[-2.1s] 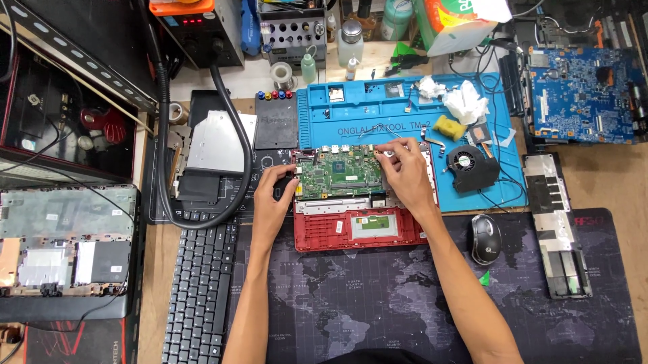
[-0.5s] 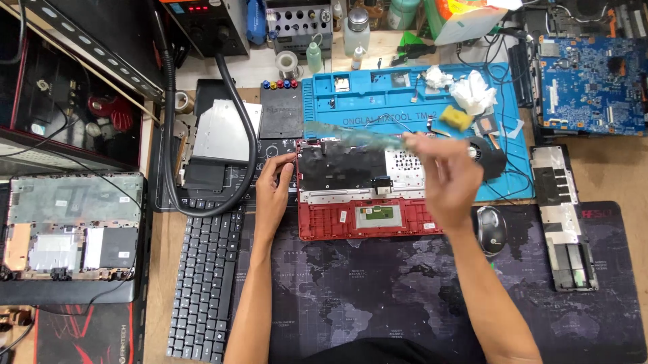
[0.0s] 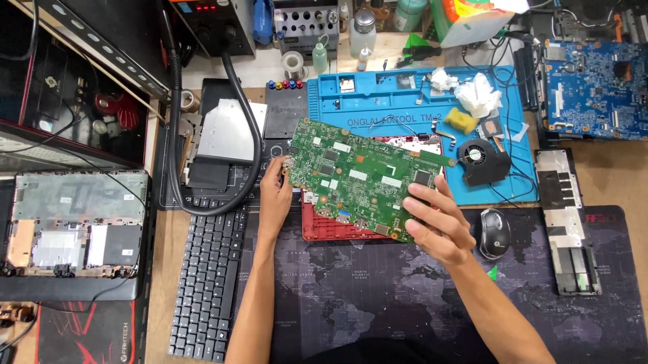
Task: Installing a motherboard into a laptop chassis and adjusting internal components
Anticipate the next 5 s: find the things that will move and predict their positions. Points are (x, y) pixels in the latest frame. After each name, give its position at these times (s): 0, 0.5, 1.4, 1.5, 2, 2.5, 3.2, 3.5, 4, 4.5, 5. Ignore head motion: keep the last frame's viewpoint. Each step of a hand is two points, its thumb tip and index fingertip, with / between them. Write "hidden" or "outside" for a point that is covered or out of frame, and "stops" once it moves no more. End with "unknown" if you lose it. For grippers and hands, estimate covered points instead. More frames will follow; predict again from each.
green laptop motherboard: (364, 180) (367, 181) (418, 97) (418, 97) (407, 106) (350, 161) stops
left hand: (287, 169)/(296, 163) (287, 169)/(297, 162) (313, 170)/(316, 160) (331, 173)/(330, 158) (313, 159)/(317, 142) (295, 149)/(314, 139) (314, 163)/(314, 139) stops
right hand: (407, 223)/(400, 227) (409, 225)/(402, 229) (466, 128)/(480, 127) (461, 123)/(472, 119) (446, 124)/(453, 118) (389, 147)/(396, 132) (382, 151)/(388, 136) (380, 152)/(387, 139) (378, 155)/(387, 140) (377, 151)/(384, 140) (391, 150)/(387, 140)

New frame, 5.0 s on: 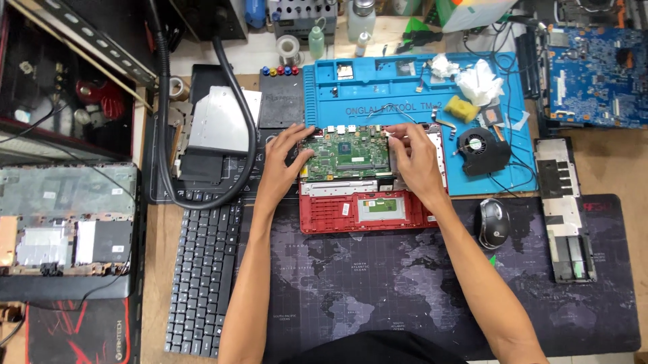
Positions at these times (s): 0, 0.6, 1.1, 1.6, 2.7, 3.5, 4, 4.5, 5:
left hand: (314, 150)/(314, 127) (315, 155)/(310, 129) (313, 156)/(310, 131) (311, 155)/(311, 133) (311, 170)/(306, 150) (326, 145)/(321, 131) (321, 132)/(320, 134) (319, 132)/(319, 135) (312, 133)/(316, 129)
right hand: (391, 139)/(388, 128) (406, 164)/(383, 152) (413, 161)/(388, 151) (410, 161)/(387, 153) (403, 161)/(386, 151) (399, 160)/(386, 150) stops

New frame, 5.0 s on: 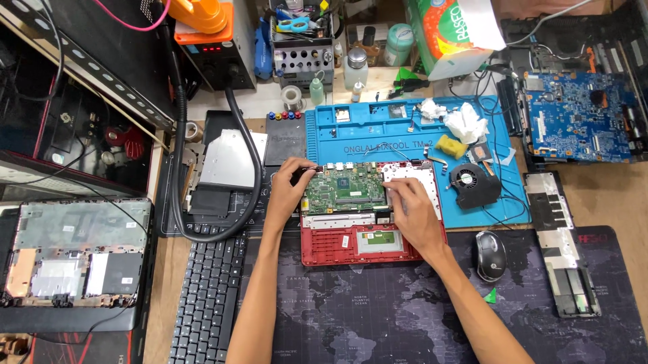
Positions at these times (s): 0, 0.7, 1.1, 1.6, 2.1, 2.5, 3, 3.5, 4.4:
green laptop motherboard: (344, 188) (328, 182) stops
metal tweezers: hidden hidden hidden (322, 66) (359, 129) (352, 147) (353, 144) (354, 142) (339, 153)
right hand: (394, 192)/(383, 186) (325, 74)/(319, 63) (313, 58)/(318, 60) (316, 53)/(319, 52) (368, 120)/(370, 109) (349, 146)/(349, 132) (359, 140)/(350, 132) (349, 145)/(346, 139) (336, 155)/(334, 153)

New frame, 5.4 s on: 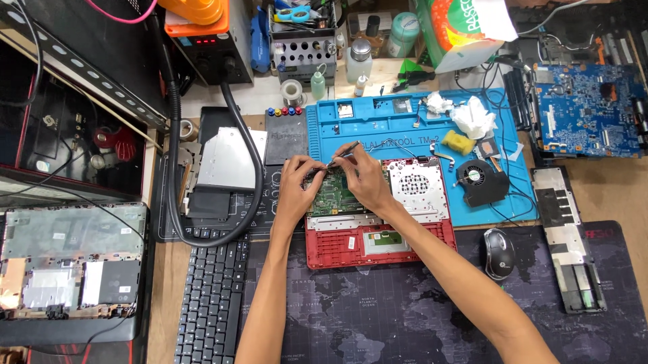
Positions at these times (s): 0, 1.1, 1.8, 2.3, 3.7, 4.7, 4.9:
metal tweezers: (343, 154) (344, 153) (345, 153) (346, 152) (348, 153) (324, 194) (323, 192)
left hand: (323, 173)/(326, 169) (315, 166)/(321, 165) (315, 169)/(323, 170) (315, 170)/(322, 171) (311, 171)/(308, 182) stops
right hand: (339, 157)/(336, 154) (339, 155)/(337, 153) (339, 156)/(337, 153) (341, 155)/(339, 153) (339, 157)/(339, 154) (328, 183)/(321, 181) (327, 181)/(322, 182)

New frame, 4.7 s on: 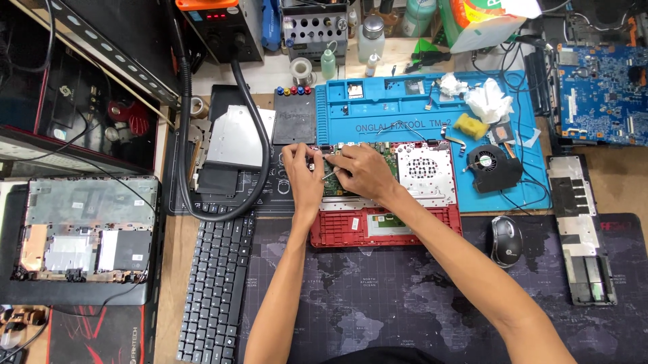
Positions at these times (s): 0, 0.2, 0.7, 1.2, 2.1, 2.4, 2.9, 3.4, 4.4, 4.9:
metal tweezers: (330, 174) (329, 173) (330, 171) (330, 169) (363, 147) (419, 155) (438, 148) (431, 160) (352, 58) (337, 29)
left hand: (319, 154)/(314, 161) (318, 156)/(312, 159) (319, 166)/(322, 160) (320, 168)/(324, 158) (324, 172)/(330, 158) (323, 174)/(333, 158) (326, 173)/(331, 156) (329, 164)/(331, 156) (309, 158)/(322, 151) (309, 158)/(322, 151)
right hand: (335, 164)/(328, 161) (334, 162)/(329, 162) (335, 161)/(330, 163) (334, 163)/(332, 163) (369, 160)/(362, 138) (413, 152)/(405, 144) (439, 152)/(427, 149) (435, 157)/(433, 145) (361, 50)/(363, 48) (342, 36)/(341, 34)

